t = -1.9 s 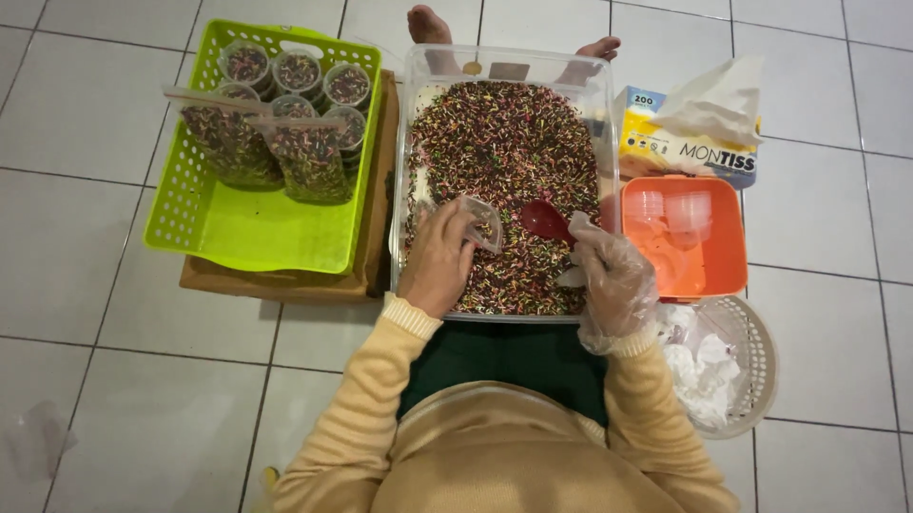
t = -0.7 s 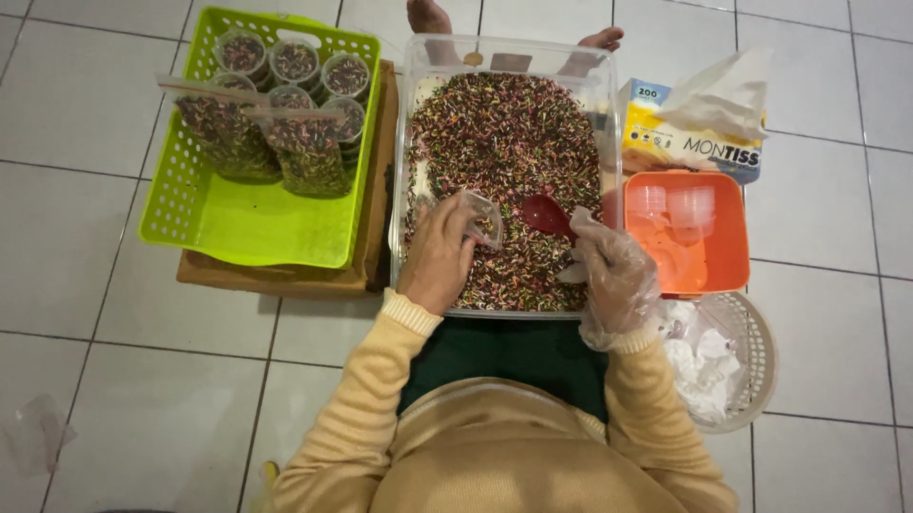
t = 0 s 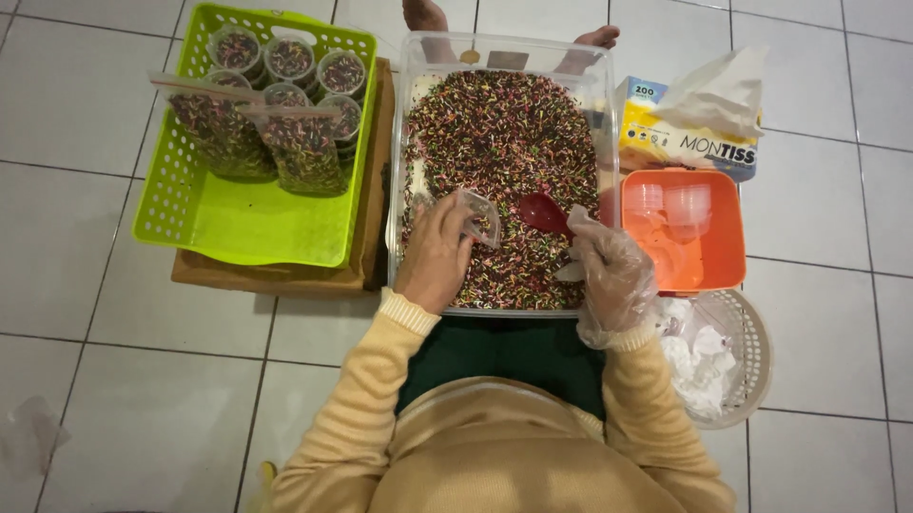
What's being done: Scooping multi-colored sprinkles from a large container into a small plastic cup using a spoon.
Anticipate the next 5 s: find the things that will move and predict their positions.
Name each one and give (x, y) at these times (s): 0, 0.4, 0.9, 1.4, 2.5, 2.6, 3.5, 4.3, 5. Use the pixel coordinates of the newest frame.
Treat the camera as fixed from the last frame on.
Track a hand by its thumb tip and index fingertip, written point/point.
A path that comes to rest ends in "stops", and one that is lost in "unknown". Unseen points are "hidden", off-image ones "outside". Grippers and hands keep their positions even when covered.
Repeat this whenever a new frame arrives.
red plastic spoon: (544, 214) (543, 213) (543, 211) (543, 212) (541, 212) (542, 210) (558, 200) (561, 202) (542, 197)
right hand: (573, 236)/(570, 222) (574, 235)/(571, 224) (571, 238)/(568, 226) (575, 237)/(572, 225) (568, 237)/(565, 225) (569, 237)/(567, 224) (604, 211)/(592, 197) (573, 230)/(556, 217) (572, 241)/(553, 228)

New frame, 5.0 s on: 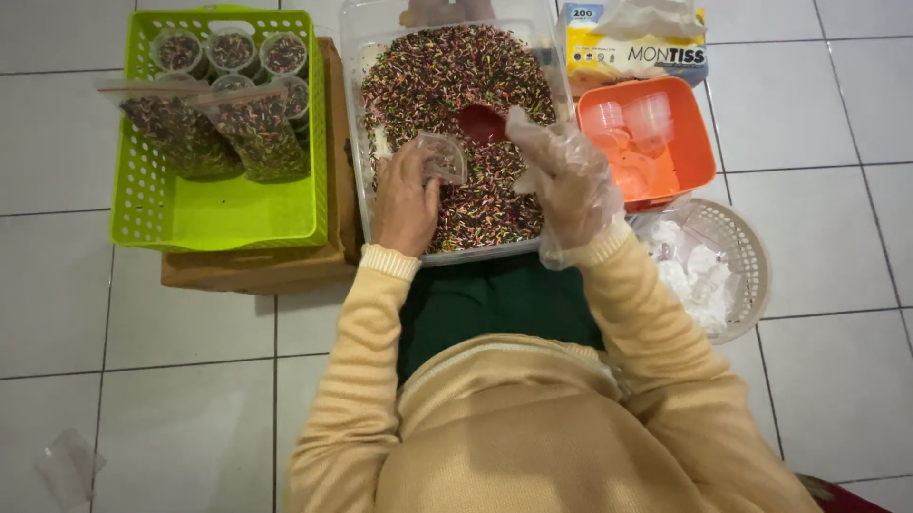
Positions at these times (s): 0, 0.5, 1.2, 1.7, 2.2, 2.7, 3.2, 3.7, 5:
red plastic spoon: (485, 124) (505, 140) (500, 155) (494, 126) (501, 139) (499, 154) (475, 145) (506, 157) (496, 128)
right hand: (524, 162)/(502, 152) (542, 139)/(522, 138) (539, 157)/(518, 152) (530, 135)/(513, 133) (543, 145)/(526, 135) (534, 156)/(519, 154) (534, 155)/(505, 149) (540, 155)/(526, 151) (535, 149)/(514, 143)

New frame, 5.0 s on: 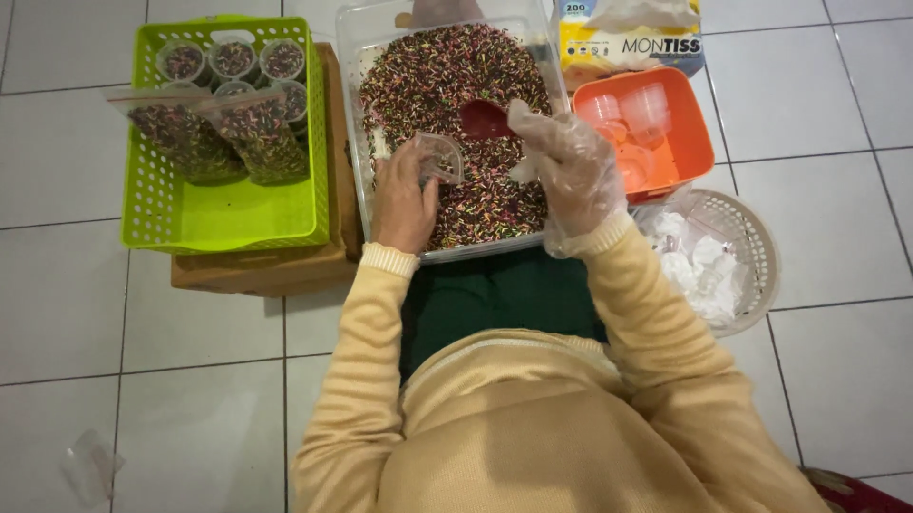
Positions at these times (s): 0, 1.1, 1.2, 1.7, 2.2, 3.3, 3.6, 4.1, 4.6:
red plastic spoon: (486, 120) (493, 149) (495, 148) (492, 122) (493, 129) (466, 132) (489, 133) (468, 131) (495, 151)
right hand: (527, 140)/(505, 134) (524, 153)/(504, 153) (528, 149)/(511, 147) (525, 141)/(509, 132) (539, 134)/(517, 128) (521, 145)/(497, 134) (521, 147)/(500, 139) (515, 142)/(507, 124) (525, 152)/(510, 140)

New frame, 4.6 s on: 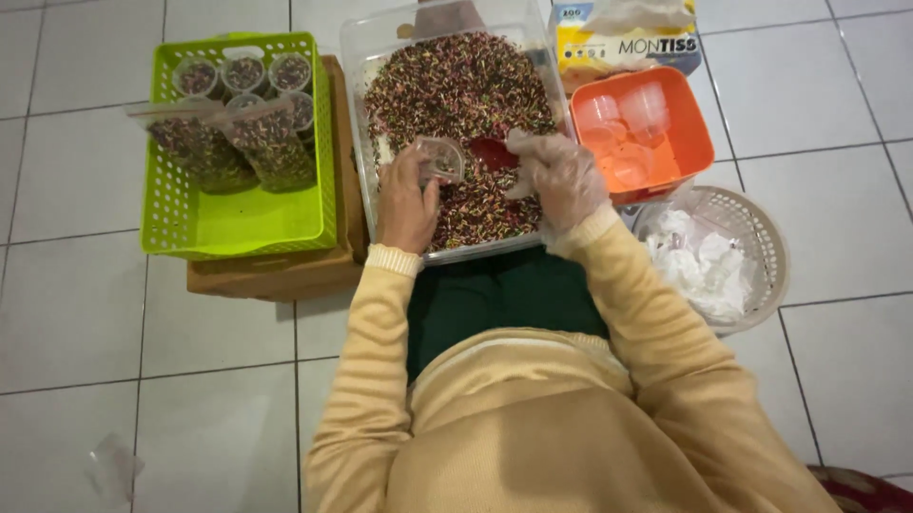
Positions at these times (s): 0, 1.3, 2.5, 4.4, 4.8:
red plastic spoon: (494, 152) (505, 144) (469, 128) (473, 151) (504, 169)
left hand: (434, 183)/(429, 161) (420, 170)/(414, 156) (434, 174)/(425, 151) stops
right hand: (523, 153)/(508, 141) (537, 141)/(520, 130) (523, 103)/(515, 99) (518, 126)/(533, 111) (553, 166)/(536, 124)

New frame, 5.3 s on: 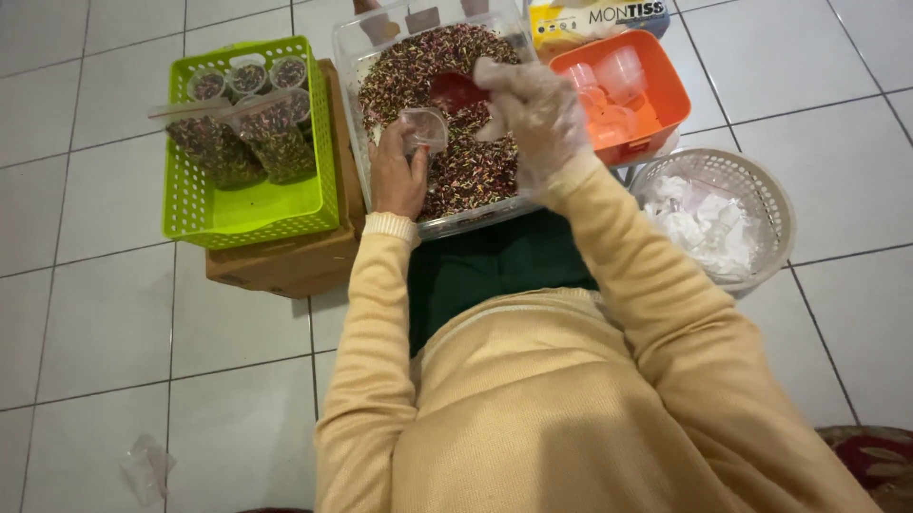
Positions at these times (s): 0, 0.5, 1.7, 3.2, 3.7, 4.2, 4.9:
red plastic spoon: (459, 91) (477, 120) (482, 127) (461, 96) (484, 128) (438, 98) (479, 126)
right hand: (491, 79)/(477, 86) (501, 104)/(501, 76) (502, 156)/(522, 60) (493, 78)/(482, 85) (535, 124)/(522, 56) (493, 73)/(480, 85) (525, 105)/(508, 65)

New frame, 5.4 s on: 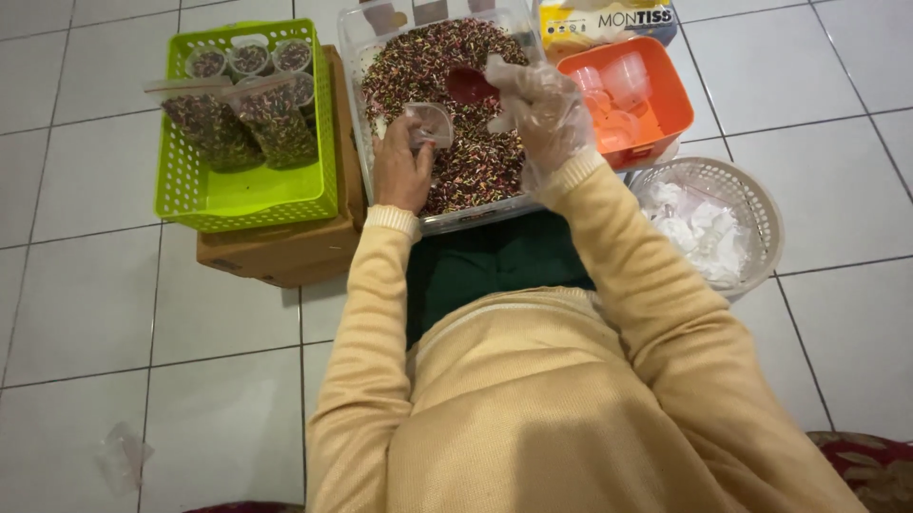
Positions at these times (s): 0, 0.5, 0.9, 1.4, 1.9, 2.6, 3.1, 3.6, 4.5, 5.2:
red plastic spoon: (471, 86) (490, 119) (448, 83) (475, 121) (446, 91) (479, 98) (482, 113) (476, 96) (482, 124) (483, 110)
right hand: (511, 86)/(496, 91) (551, 107)/(524, 46) (496, 76)/(476, 82) (491, 122)/(500, 97) (485, 86)/(475, 76) (523, 74)/(514, 94) (505, 100)/(490, 108) (522, 74)/(507, 89) (510, 126)/(504, 91) (511, 85)/(501, 100)

